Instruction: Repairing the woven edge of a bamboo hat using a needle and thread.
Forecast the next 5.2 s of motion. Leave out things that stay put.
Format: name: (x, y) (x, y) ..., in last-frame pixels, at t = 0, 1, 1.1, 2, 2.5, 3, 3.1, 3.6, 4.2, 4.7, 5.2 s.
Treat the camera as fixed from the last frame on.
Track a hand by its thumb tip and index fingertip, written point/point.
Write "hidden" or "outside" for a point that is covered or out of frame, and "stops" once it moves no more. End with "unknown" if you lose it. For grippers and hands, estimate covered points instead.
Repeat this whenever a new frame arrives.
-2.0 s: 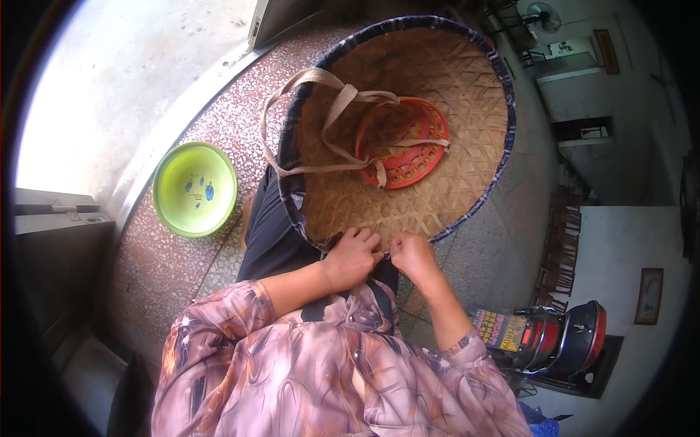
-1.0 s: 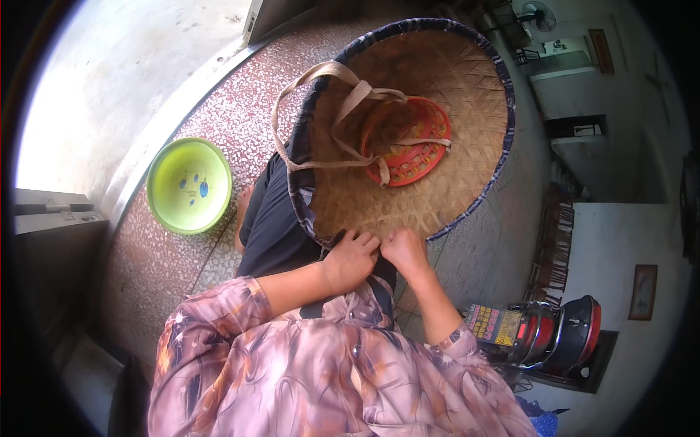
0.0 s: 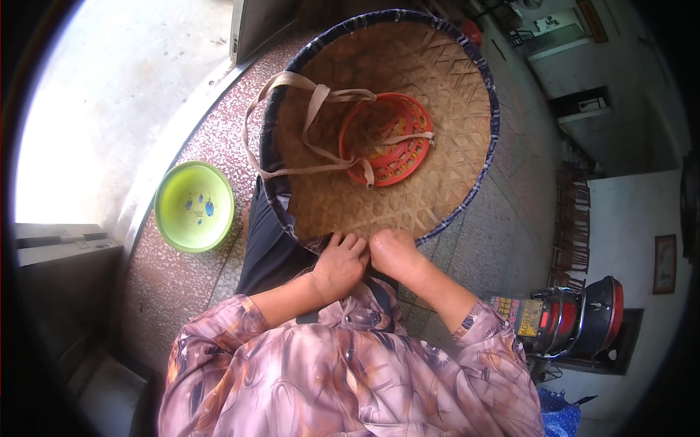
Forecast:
sewing needle with thread: hidden hidden hidden (380, 237) (399, 168) (413, 145) (418, 136) (449, 85) (392, 253) (400, 258) (401, 269)
left hand: (358, 269)/(364, 256) (359, 267)/(365, 254) (360, 265)/(364, 255) (360, 266)/(368, 253) (362, 270)/(381, 257) (360, 270)/(379, 255) (362, 269)/(382, 255) (384, 241)/(381, 235) (374, 208)/(378, 216) (379, 215)/(382, 221) (364, 198)/(369, 203)
right hand: (376, 250)/(378, 245) (377, 235)/(380, 233) (376, 234)/(379, 235) (384, 230)/(387, 234) (406, 164)/(406, 159) (570, 17)/(568, 13) (576, 11)/(573, 8) (461, 78)/(441, 76) (394, 257)/(400, 254) (401, 263)/(405, 263) (402, 273)/(405, 272)

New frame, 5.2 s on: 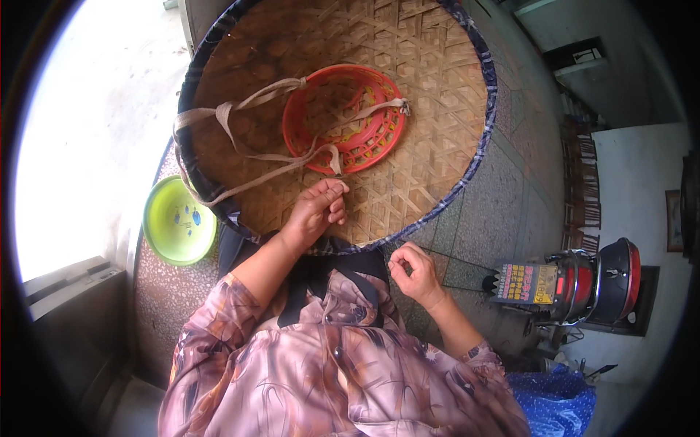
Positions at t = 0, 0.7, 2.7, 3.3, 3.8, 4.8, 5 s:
sewing needle with thread: (392, 259) (391, 248) (401, 258) (435, 242) (416, 259) (439, 238) (433, 220)
left hand: (338, 187)/(345, 191) (302, 163)/(311, 154) (329, 180)/(338, 176) (347, 247)/(341, 240) (358, 208)/(355, 220) (360, 222)/(359, 212) (364, 227)/(365, 214)
right hand: (393, 263)/(397, 262) (396, 251)/(397, 249) (411, 258)/(407, 256) (453, 249)/(443, 240) (422, 257)/(419, 247) (449, 235)/(446, 228) (444, 218)/(438, 211)

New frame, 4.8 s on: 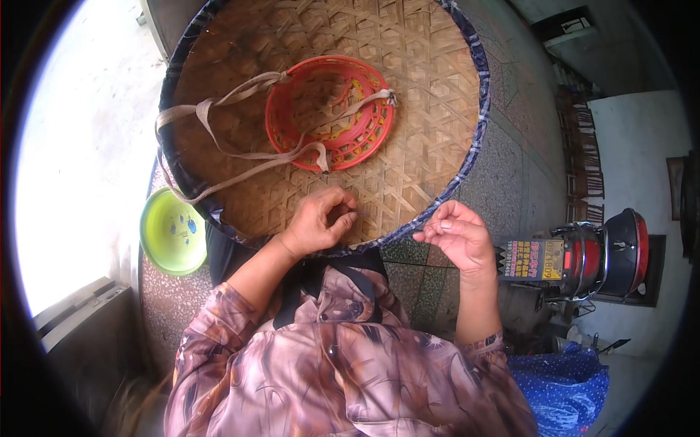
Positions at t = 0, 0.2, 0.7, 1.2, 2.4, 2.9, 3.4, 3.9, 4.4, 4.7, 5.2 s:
sewing needle with thread: (435, 227) (426, 209) (391, 188) (363, 190) (366, 218) (369, 218) (368, 219) (367, 220) (363, 222) (359, 232) (374, 217)
left hand: (351, 217)/(349, 206) (355, 222)/(355, 209) (346, 223)/(349, 214) (357, 215)/(365, 219) (356, 209)/(363, 214) (355, 210)/(361, 215) (355, 211)/(363, 216) (356, 211)/(364, 216) (355, 208)/(359, 213) (353, 200)/(355, 207) (342, 191)/(347, 194)
right hand: (446, 224)/(442, 217) (439, 206)/(431, 200) (402, 176)/(391, 170) (365, 178)/(355, 175) (384, 223)/(378, 217) (385, 220)/(379, 215) (385, 221)/(377, 217) (383, 224)/(376, 219) (377, 227)/(372, 222) (368, 240)/(363, 237) (388, 218)/(379, 216)

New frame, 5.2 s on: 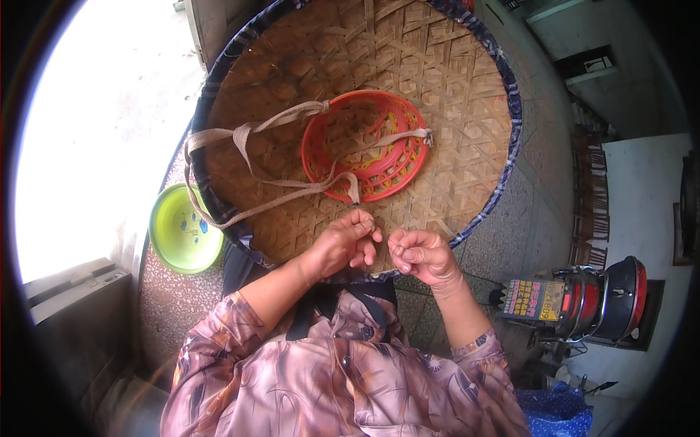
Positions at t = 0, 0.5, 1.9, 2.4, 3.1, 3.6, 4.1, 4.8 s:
sewing needle with thread: (396, 250) (402, 266) (424, 239) (391, 241) (384, 239) (378, 246) (377, 247) (385, 232)
left hand: (366, 219)/(370, 223) (363, 218)/(366, 220) (383, 263)/(394, 269) (366, 240)/(381, 241) (361, 238)/(367, 249) (363, 243)/(366, 255) (363, 245)/(366, 255) (372, 239)/(378, 246)
right hand: (409, 252)/(401, 250) (415, 267)/(409, 276) (434, 235)/(426, 240) (402, 240)/(395, 243) (401, 249)/(395, 240) (396, 255)/(390, 247) (395, 255)/(389, 246) (392, 238)/(392, 231)

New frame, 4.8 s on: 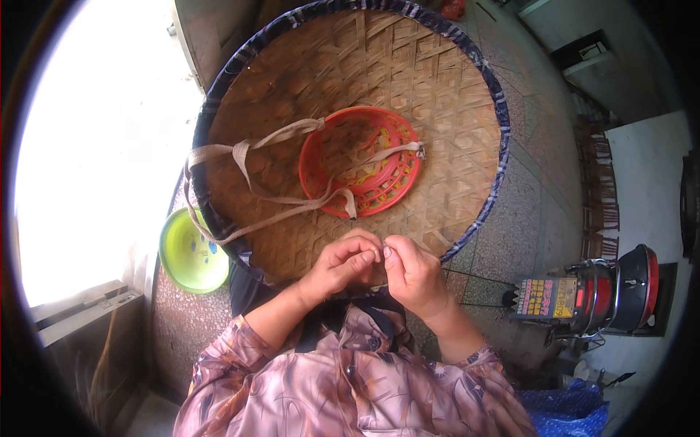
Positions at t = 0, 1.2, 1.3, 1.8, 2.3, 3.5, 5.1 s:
sewing needle with thread: (383, 247) (395, 229) (397, 228) (392, 233) (386, 235) (532, 214) hidden
left hand: (371, 254)/(378, 260) (354, 237)/(363, 252) (353, 238)/(368, 247) (367, 267)/(377, 274) (350, 257)/(358, 266) (327, 217)/(341, 216) (377, 257)/(374, 257)
right hand: (391, 252)/(390, 245) (402, 234)/(402, 226) (403, 233)/(404, 225) (396, 240)/(397, 228) (395, 236)/(391, 231) (538, 217)/(529, 215) unknown

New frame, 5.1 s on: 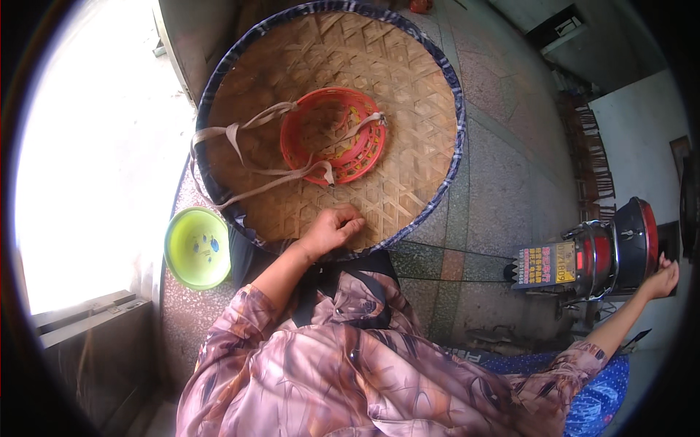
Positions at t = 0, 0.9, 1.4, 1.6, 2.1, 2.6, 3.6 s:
sewing needle with thread: hidden (386, 259) (362, 258) (382, 257) (399, 258) hidden hidden
left hand: (361, 224)/(358, 225) (367, 255)/(364, 249) (366, 252)/(363, 248) (367, 253)/(364, 248) (374, 247)/(370, 242) (373, 247)/(369, 242) (333, 285)/(343, 271)
right hand: (674, 261)/(675, 258) (388, 262)/(389, 264) (368, 273)/(370, 274) (380, 275)/(380, 273) (402, 277)/(401, 277) (422, 261)/(423, 253) (384, 257)/(381, 243)

